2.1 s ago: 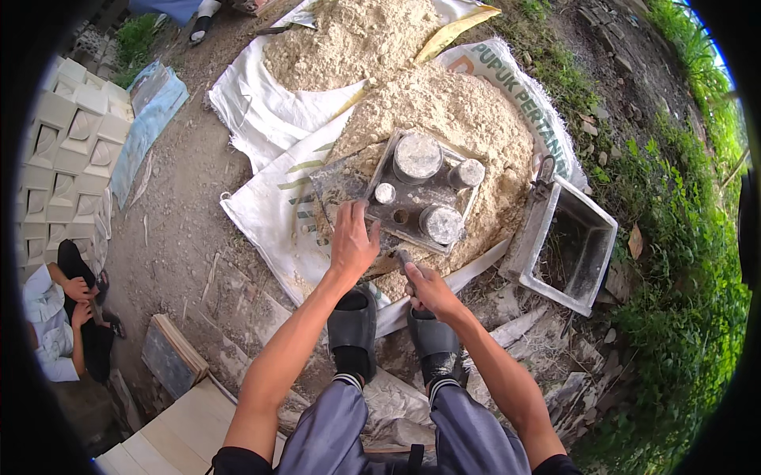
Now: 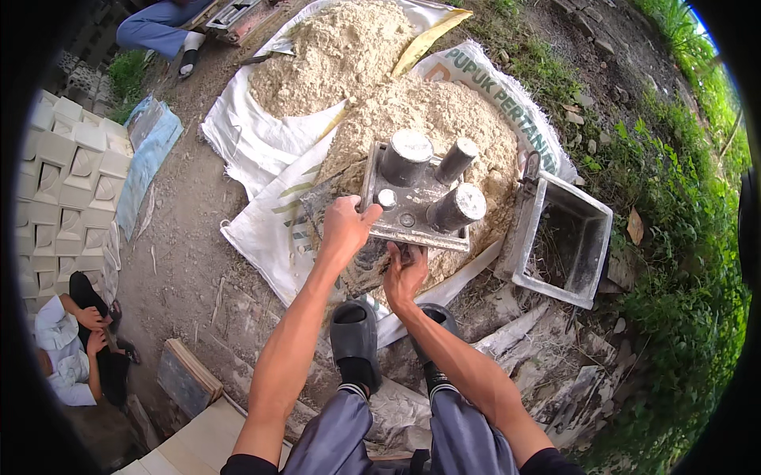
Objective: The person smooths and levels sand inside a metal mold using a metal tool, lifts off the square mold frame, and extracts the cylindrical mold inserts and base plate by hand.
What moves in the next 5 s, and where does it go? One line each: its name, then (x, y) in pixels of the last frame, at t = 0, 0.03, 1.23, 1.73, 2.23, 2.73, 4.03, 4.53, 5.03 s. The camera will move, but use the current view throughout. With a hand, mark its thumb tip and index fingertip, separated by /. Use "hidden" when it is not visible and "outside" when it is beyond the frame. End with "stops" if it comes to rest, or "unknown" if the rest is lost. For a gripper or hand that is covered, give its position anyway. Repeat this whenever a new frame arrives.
metal mold plate with cylinders: (419, 196) (420, 196) (404, 214) (392, 215) (396, 215) (395, 214) (390, 215) (389, 216) (376, 195)
small metal cylinder pin: (407, 221) (408, 221) (390, 245) (395, 250) (398, 259) (393, 258) (382, 250) (380, 256) (370, 229)
left hand: (377, 208)/(358, 214) (379, 208)/(358, 213) (358, 242)/(345, 236) (342, 235)/(338, 221) (351, 214)/(340, 190) (353, 208)/(346, 193) (386, 218)/(363, 163) (381, 215)/(359, 170) (376, 188)/(358, 134)
right hand: (390, 245)/(399, 241) (392, 242)/(400, 237) (448, 241)/(448, 234) (445, 224)/(447, 208) (434, 198)/(444, 164) (430, 194)/(445, 161) (407, 202)/(422, 161) (415, 258)/(429, 221) (408, 235)/(427, 198)

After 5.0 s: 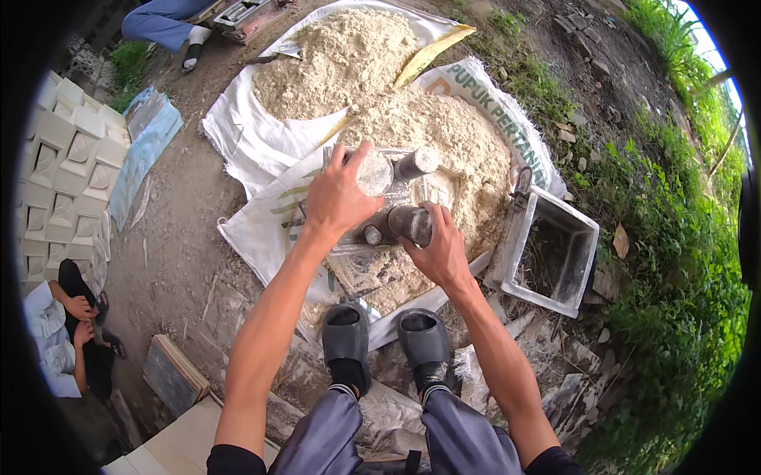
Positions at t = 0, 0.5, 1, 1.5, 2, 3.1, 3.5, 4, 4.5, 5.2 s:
metal mold plate with cylinders: (380, 202) (395, 193) (386, 191) (379, 193) (360, 198) (258, 244) (263, 242) stops
small metal cylinder pin: (373, 234) (373, 226) (374, 219) (368, 219) (355, 224) (265, 275) (265, 275) (268, 273) (268, 273) hidden
flat dark base board: (364, 232) (364, 232) (364, 232) (364, 232) (364, 232) (364, 232) (364, 232) (364, 232) (388, 158) (398, 126)
left hand: (381, 195)/(368, 142) (385, 208)/(378, 168) (380, 221)/(360, 191) (339, 184)/(334, 206) (332, 189)/(328, 204) (235, 255)/(240, 261) (235, 256)/(226, 252) (328, 271)/(325, 258) (371, 188)/(378, 198) (390, 115)/(388, 94)
right hand: (408, 242)/(429, 208) (402, 229)/(418, 195) (409, 197)/(428, 183) (423, 216)/(428, 231) (425, 208)/(415, 231) (315, 248)/(321, 234) (328, 273)/(331, 245) (356, 286)/(353, 259) (407, 215)/(407, 177) (463, 109)/(483, 71)

